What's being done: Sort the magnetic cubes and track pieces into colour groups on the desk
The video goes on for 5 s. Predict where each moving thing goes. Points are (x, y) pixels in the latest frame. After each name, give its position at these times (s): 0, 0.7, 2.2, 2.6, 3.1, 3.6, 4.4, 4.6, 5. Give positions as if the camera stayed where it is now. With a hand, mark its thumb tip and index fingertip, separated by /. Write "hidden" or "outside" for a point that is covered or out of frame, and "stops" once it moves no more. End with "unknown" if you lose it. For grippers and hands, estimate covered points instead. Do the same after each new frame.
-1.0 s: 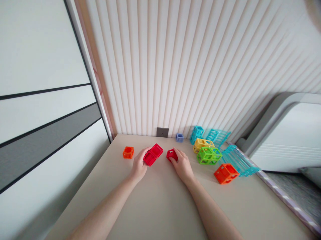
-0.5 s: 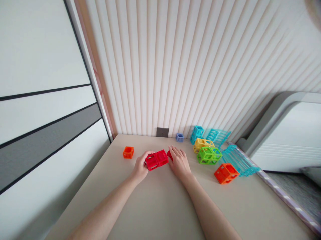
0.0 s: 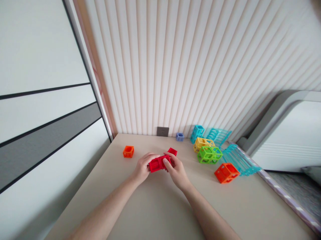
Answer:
red magnetic cube: (154, 165) (153, 154) (152, 158) (153, 160) (152, 162) (153, 165) (156, 167) (155, 164) (152, 159)
red magnetic cube: (164, 161) (172, 152) (163, 156) (164, 158) (164, 160) (165, 161) (166, 162) (164, 159) (159, 153)
left hand: (156, 161)/(160, 156) (152, 157)/(151, 145) (156, 158)/(155, 151) (158, 162)/(156, 150) (159, 167)/(157, 153) (161, 170)/(159, 155) (160, 170)/(162, 159) (159, 167)/(160, 155) (157, 161)/(154, 151)
right hand: (164, 159)/(163, 154) (177, 152)/(169, 150) (165, 163)/(166, 148) (164, 165)/(167, 150) (164, 168)/(165, 154) (165, 169)/(167, 152) (159, 167)/(166, 149) (163, 163)/(166, 149) (169, 156)/(172, 147)

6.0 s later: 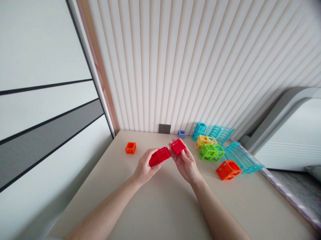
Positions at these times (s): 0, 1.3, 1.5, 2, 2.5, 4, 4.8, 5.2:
red magnetic cube: (154, 159) (163, 169) (163, 170) (164, 169) (164, 166) (163, 167) (191, 135) (194, 133)
red magnetic cube: (164, 154) (167, 160) (166, 160) (165, 160) (164, 160) (164, 159) (192, 129) (196, 126)
red magnetic cube: (178, 147) (173, 150) (169, 150) (166, 150) (164, 151) (164, 150) (193, 122) (197, 120)
left hand: (161, 162)/(159, 150) (163, 162)/(162, 149) (164, 161)/(163, 151) (163, 161)/(161, 150) (163, 160)/(160, 149) (162, 159)/(160, 149) (191, 129)/(188, 122) (194, 128)/(192, 120)
right hand: (182, 149)/(181, 139) (170, 159)/(183, 140) (170, 157)/(176, 141) (168, 158)/(169, 144) (166, 160)/(168, 146) (166, 160)/(166, 149) (203, 124)/(200, 119) (197, 124)/(195, 116)

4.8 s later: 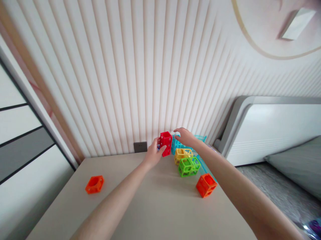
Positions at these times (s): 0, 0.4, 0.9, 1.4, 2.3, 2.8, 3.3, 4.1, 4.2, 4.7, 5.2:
red magnetic cube: (166, 152) (169, 149) (168, 149) (159, 153) stops
red magnetic cube: (166, 145) (170, 142) (168, 142) (159, 147) stops
red magnetic cube: (166, 137) (170, 135) (169, 135) (160, 140) stops
orange magnetic cube: (95, 185) (95, 185) (95, 185) (95, 185) (95, 185) (96, 184) (126, 180) (126, 184) (127, 183) (129, 184) (132, 184)
orange two-cube magnetic block: (206, 185) (206, 185) (206, 185) (206, 185) (206, 185) (208, 188) (161, 184) (144, 196) (144, 196) (142, 201) (138, 208)
periwinkle blue magnetic cube: (159, 146) (159, 146) (160, 151) (150, 153) stops
left hand: (165, 146)/(162, 138) (168, 144)/(166, 134) (158, 153)/(161, 152) (149, 154)/(151, 154) (121, 166)/(124, 163) (102, 184)/(96, 175) (124, 185)/(127, 174) (124, 189)/(128, 180) (124, 189)/(129, 182) (127, 190)/(128, 174) (130, 194)/(128, 174)
right hand: (177, 137)/(174, 132) (171, 139)/(168, 131) (170, 139)/(168, 133) (161, 144)/(160, 140) (172, 174)/(167, 168) (204, 188)/(214, 178) (158, 190)/(166, 168) (144, 196)/(143, 183) (144, 197)/(143, 183) (141, 200)/(139, 186) (143, 202)/(136, 187)

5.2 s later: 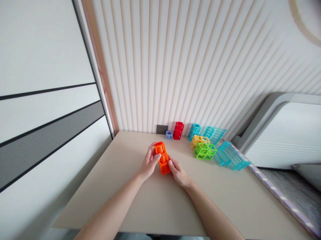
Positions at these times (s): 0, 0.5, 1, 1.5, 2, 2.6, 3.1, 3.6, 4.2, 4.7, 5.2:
orange magnetic cube: (160, 149) (161, 147) (164, 152) (167, 153) (167, 153) (184, 137) (194, 123) (196, 122) (252, 182) (230, 176) (228, 175)
orange two-cube magnetic block: (165, 164) (164, 162) (164, 163) (168, 162) (169, 162) (180, 147) (191, 132) (191, 132) (239, 190) (221, 183) (221, 183)
left hand: (160, 153)/(157, 142) (161, 154)/(161, 145) (166, 159)/(161, 147) (170, 161)/(166, 151) (171, 161)/(167, 155) (180, 156)/(176, 138) (178, 130)/(180, 122) (178, 129)/(182, 123) (204, 150)/(205, 141) (203, 153)/(206, 145) (208, 154)/(210, 146)
right hand: (169, 160)/(162, 153) (169, 160)/(163, 152) (169, 158)/(165, 153) (163, 160)/(169, 152) (164, 159)/(168, 155) (182, 144)/(185, 141) (192, 127)/(196, 125) (194, 126)/(198, 124) (244, 188)/(255, 185) (224, 184)/(234, 175) (232, 146)/(226, 143)

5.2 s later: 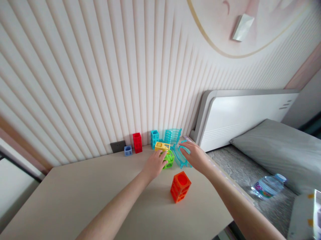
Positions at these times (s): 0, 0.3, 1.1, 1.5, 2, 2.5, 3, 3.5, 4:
left hand: (167, 161)/(168, 152) (165, 162)/(168, 153) (167, 165)/(169, 154) (149, 148)/(155, 143) (149, 152)/(156, 146) (149, 152)/(155, 146) (150, 151)/(155, 145) (161, 165)/(163, 159) (158, 165)/(161, 159)
right hand: (181, 150)/(178, 146) (163, 149)/(162, 145) (161, 148)/(157, 143) (156, 138)/(154, 133) (153, 137)/(154, 135) (151, 136)/(153, 135) (154, 137)/(153, 133) (169, 160)/(166, 159) (190, 184)/(191, 172)

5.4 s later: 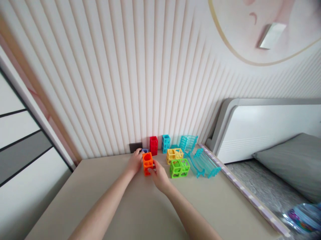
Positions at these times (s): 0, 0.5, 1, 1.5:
orange magnetic cube: (147, 158) (141, 146) (140, 144) (140, 142)
orange two-cube magnetic block: (148, 169) (142, 156) (141, 153) (140, 151)
periwinkle blue magnetic cube: (144, 151) (126, 159) (125, 160) (131, 165)
left hand: (142, 157)/(145, 152) (125, 161)/(127, 160) (124, 163)/(125, 161) (130, 169)/(131, 164)
right hand: (150, 170)/(149, 160) (143, 156)/(142, 152) (142, 154)/(142, 154) (142, 153)/(143, 152)

